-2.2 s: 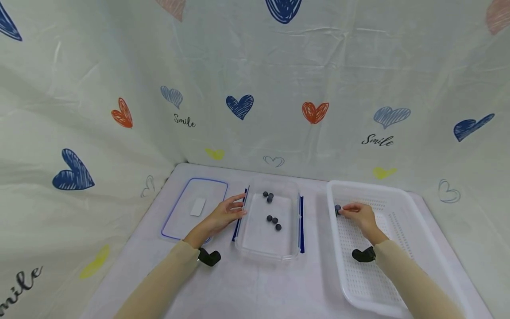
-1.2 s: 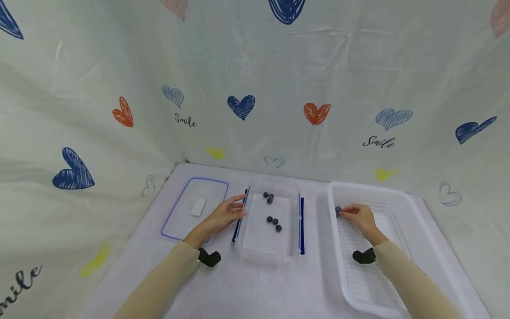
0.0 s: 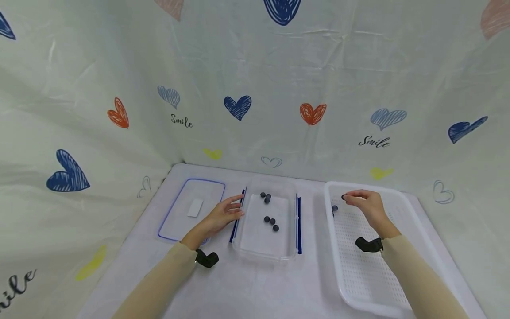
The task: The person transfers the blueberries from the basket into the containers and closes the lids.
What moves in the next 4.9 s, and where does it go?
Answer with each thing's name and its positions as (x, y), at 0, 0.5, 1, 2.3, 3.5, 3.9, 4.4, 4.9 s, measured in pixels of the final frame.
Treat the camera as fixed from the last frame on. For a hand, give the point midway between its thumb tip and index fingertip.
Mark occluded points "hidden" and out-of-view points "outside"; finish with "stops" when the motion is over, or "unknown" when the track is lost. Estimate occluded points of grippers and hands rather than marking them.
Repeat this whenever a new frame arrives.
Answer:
blueberry: (343, 197) (341, 191) (334, 187) (297, 189) (287, 195) (271, 204) stops
right hand: (346, 197) (342, 191) (334, 186) (296, 189) (288, 193) (295, 190) (312, 184) (325, 184)

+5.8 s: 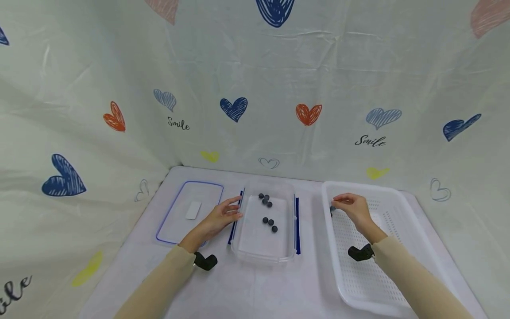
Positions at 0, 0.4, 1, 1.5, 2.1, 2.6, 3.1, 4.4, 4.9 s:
blueberry: hidden hidden (333, 213) (333, 214) (334, 213) (336, 207) (339, 198) (320, 184) (303, 187)
right hand: (333, 202) (332, 208) (331, 217) (331, 219) (331, 218) (336, 211) (340, 200) (319, 186) (303, 189)

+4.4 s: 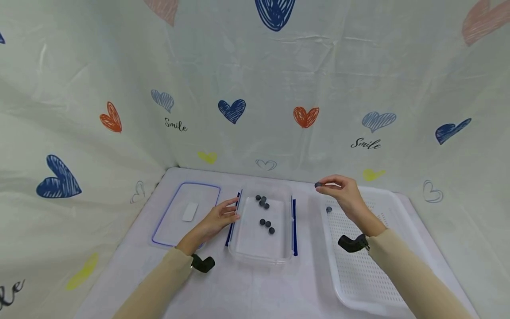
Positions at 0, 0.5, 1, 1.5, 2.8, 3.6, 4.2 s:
blueberry: (317, 185) (300, 188) (290, 192) (285, 199) (259, 206) stops
right hand: (316, 187) (300, 190) (291, 195) (285, 202) (309, 189) (330, 193) (333, 199)

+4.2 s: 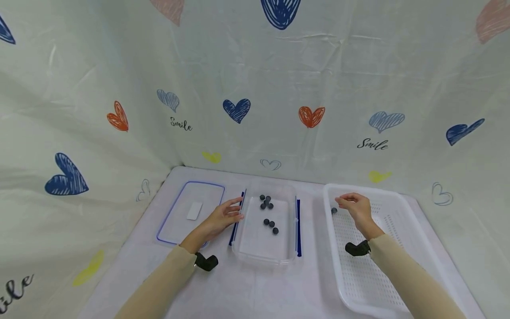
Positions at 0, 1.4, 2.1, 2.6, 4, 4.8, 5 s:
blueberry: (334, 210) (335, 210) (335, 210) (340, 208) (340, 194) (315, 193) (307, 193)
right hand: (338, 200) (335, 211) (335, 210) (341, 208) (341, 194) (314, 192) (307, 193)

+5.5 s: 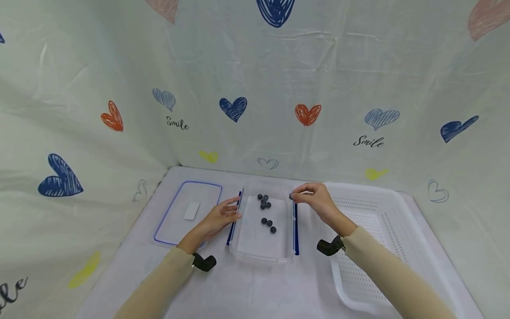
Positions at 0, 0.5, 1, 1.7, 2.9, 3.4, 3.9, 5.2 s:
blueberry: (292, 196) (287, 200) (280, 216) stops
blueberry: (329, 210) (329, 210) (329, 210) (329, 210) (329, 210) (329, 210) (330, 210) (337, 199)
right hand: (291, 196) (287, 200) (297, 195) (318, 188) (332, 202) (333, 209) (329, 211) (337, 201)

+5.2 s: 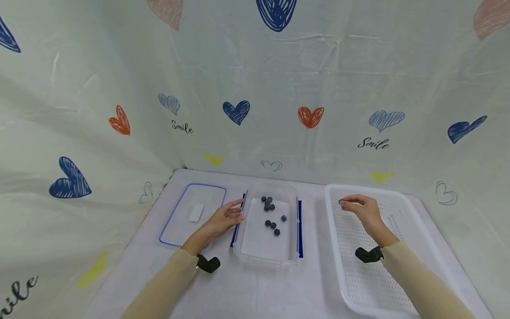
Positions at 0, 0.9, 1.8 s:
blueberry: (341, 201) (327, 192) (291, 197)
right hand: (341, 203) (328, 192) (292, 197)

